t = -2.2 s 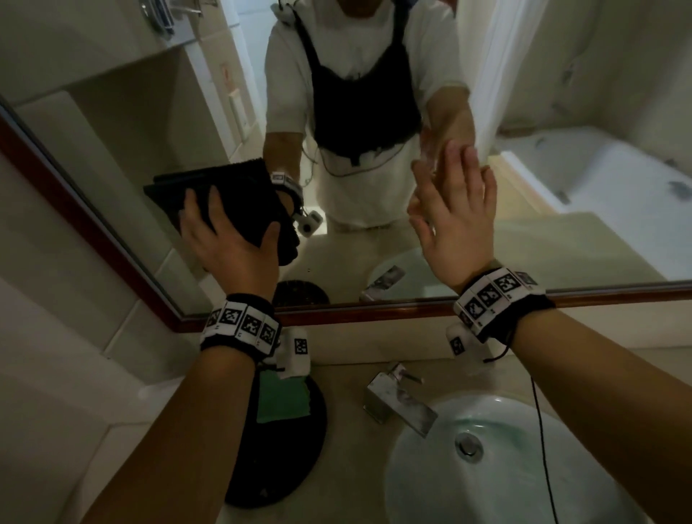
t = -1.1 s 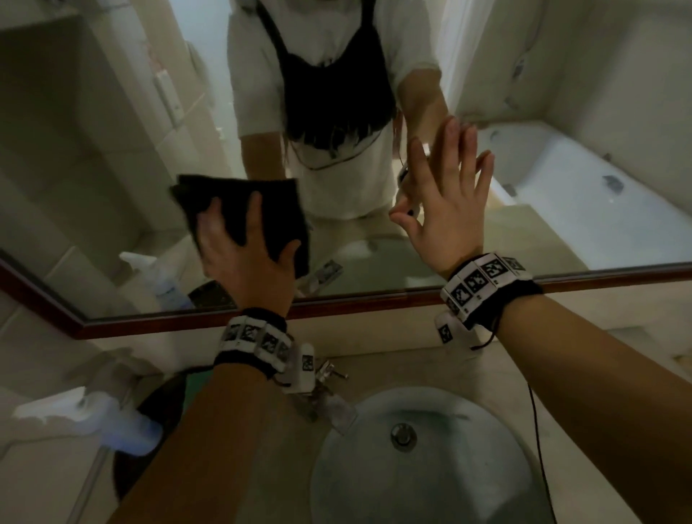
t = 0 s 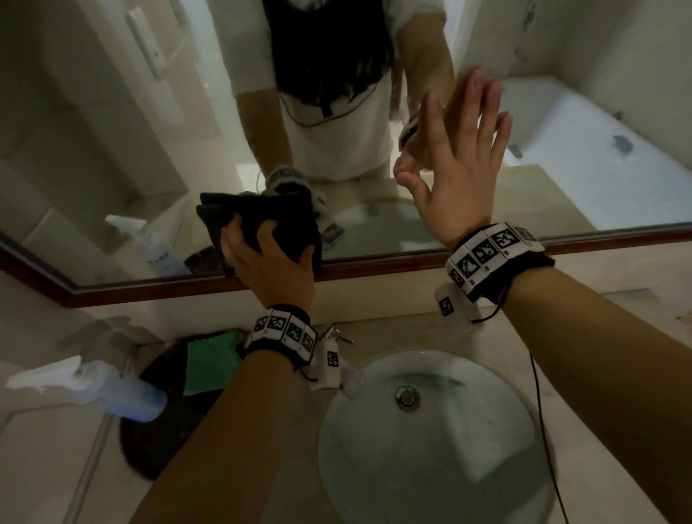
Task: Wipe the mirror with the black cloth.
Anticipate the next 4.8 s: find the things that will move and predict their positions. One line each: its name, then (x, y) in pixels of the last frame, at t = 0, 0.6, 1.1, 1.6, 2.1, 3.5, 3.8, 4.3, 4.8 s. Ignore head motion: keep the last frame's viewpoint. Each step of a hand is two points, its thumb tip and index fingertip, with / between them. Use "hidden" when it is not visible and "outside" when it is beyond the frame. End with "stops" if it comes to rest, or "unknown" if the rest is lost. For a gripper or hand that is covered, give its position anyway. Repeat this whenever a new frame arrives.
black cloth: (263, 230) (122, 240) (69, 261) (145, 247) (79, 260) outside outside hidden hidden
left hand: (312, 246)/(273, 226) (183, 257)/(132, 241) (130, 271)/(74, 254) (204, 255)/(151, 238) (133, 269)/(75, 255) outside outside unknown
right hand: (401, 167)/(440, 100) (284, 207)/(297, 133) (279, 207)/(302, 139) (276, 209)/(303, 145) (279, 210)/(305, 148) outside outside unknown

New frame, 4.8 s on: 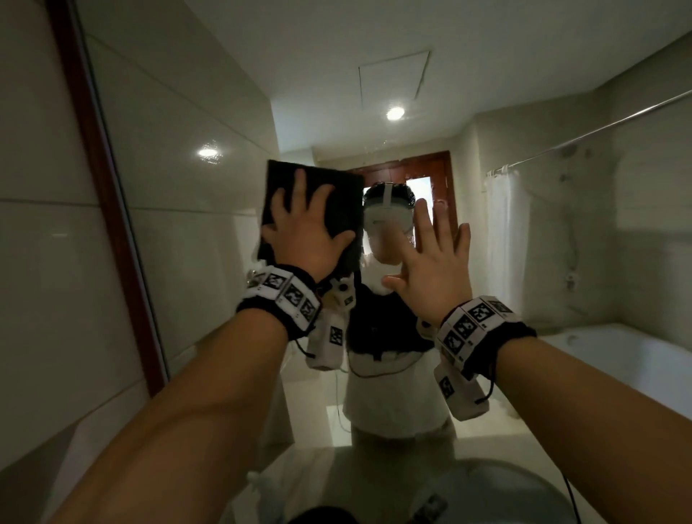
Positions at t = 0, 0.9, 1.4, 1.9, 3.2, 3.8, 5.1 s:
black cloth: (313, 219) (456, 227) (425, 171) (366, 154) (334, 331) (267, 397) (320, 504)
left hand: (350, 234)/(329, 187) (305, 253)/(298, 215) (285, 267)/(268, 231) (273, 284)/(257, 241) (334, 350)/(332, 312) (285, 419)/(254, 382) (310, 521)/(306, 507)
right hand: (382, 277)/(393, 216) (436, 248)/(448, 203) (398, 192)/(404, 145) (344, 185)/(343, 141) (351, 364)/(336, 346) (407, 435)/(406, 384) (408, 457)/(405, 403)

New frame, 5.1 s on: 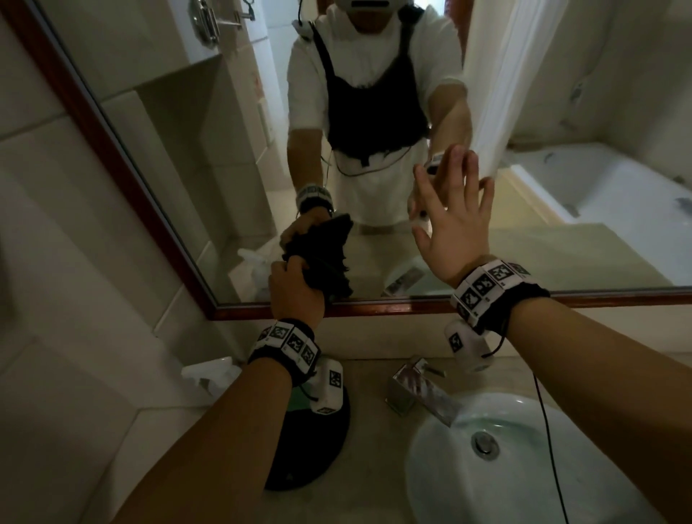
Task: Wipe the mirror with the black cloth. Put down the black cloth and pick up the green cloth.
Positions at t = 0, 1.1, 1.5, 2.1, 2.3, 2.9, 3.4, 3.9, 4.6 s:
black cloth: (321, 265) outside outside outside outside outside outside hidden hidden
green cloth: (297, 397) (297, 397) (297, 397) (297, 397) (301, 381) (296, 398) (365, 399) outside outside
left hand: (310, 279)/(305, 269) outside (247, 522)/(246, 508) (283, 424)/(286, 413) (283, 422)/(287, 412) (290, 418)/(283, 386) (359, 384)/(355, 389) outside outside
right hand: (416, 225)/(425, 167) (365, 428)/(348, 397) (340, 422)/(327, 400) (310, 414)/(309, 395) (312, 409)/(309, 392) (315, 396)/(309, 394) (377, 379)/(374, 364) outside outside

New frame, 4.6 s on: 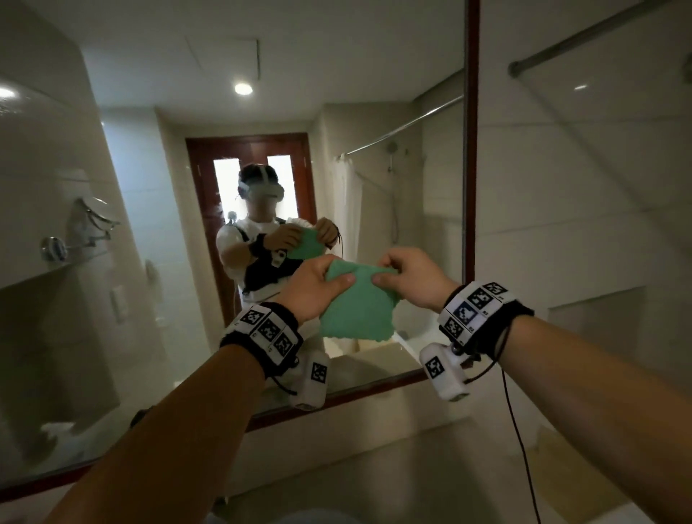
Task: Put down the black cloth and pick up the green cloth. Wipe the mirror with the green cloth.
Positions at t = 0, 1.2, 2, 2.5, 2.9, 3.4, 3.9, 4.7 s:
green cloth: (359, 300) (425, 203) (446, 174) (444, 174) (395, 163) (300, 183) (353, 175) (446, 199)
left hand: (354, 275)/(349, 274) (414, 195)/(403, 196) (345, 200)/(334, 180) (316, 208)/(302, 180) (312, 215)/(301, 184) (303, 198)/(280, 177) (306, 216)/(286, 184) (309, 220)/(281, 193)
right hand: (372, 279)/(378, 274) (445, 183)/(446, 181) (433, 186)/(441, 163) (427, 182)/(434, 159) (377, 175)/(380, 149) (297, 218)/(283, 194) (343, 198)/(340, 170) (428, 206)/(438, 186)

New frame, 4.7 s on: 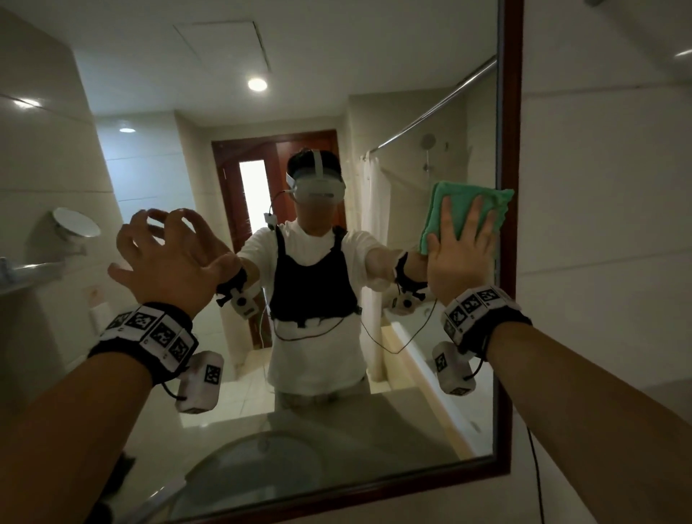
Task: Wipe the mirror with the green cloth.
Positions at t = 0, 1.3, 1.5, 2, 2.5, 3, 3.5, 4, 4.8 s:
green cloth: (465, 219) (269, 260) (343, 247) (467, 260) (397, 264) (237, 304) (304, 309) (458, 308) (379, 321)
left hand: (231, 258)/(181, 217) (193, 298)/(177, 257) (214, 300)/(183, 261) (205, 309)/(181, 260) (203, 306)/(180, 259) (186, 306)/(179, 260) (208, 346)/(189, 297) (222, 344)/(186, 296) (199, 358)/(190, 323)
right hand: (431, 233)/(449, 200) (251, 299)/(242, 260) (321, 280)/(322, 242) (437, 275)/(455, 244) (365, 281)/(379, 248) (225, 348)/(200, 319) (290, 348)/(283, 314) (428, 326)/(444, 293) (348, 337)/(360, 307)

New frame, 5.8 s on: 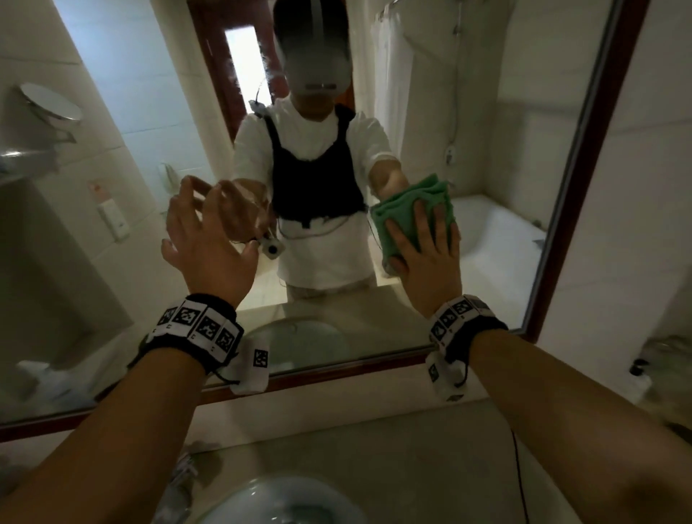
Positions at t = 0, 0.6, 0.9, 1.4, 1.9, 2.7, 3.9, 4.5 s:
green cloth: (414, 219) (528, 224) (523, 224) (361, 244) (281, 274) (428, 263) (364, 304) (290, 316)
left hand: (255, 244)/(217, 192) (265, 247)/(216, 201) (264, 247)/(210, 216) (249, 273)/(223, 230) (229, 280)/(220, 239) (278, 291)/(249, 250) (252, 320)/(241, 275) (245, 333)/(241, 291)
right hand: (390, 254)/(392, 218) (492, 243)/(519, 212) (491, 240)/(517, 214) (338, 275)/(334, 244) (284, 311)/(253, 289) (418, 278)/(417, 265) (348, 305)/(345, 295) (286, 332)/(269, 311)

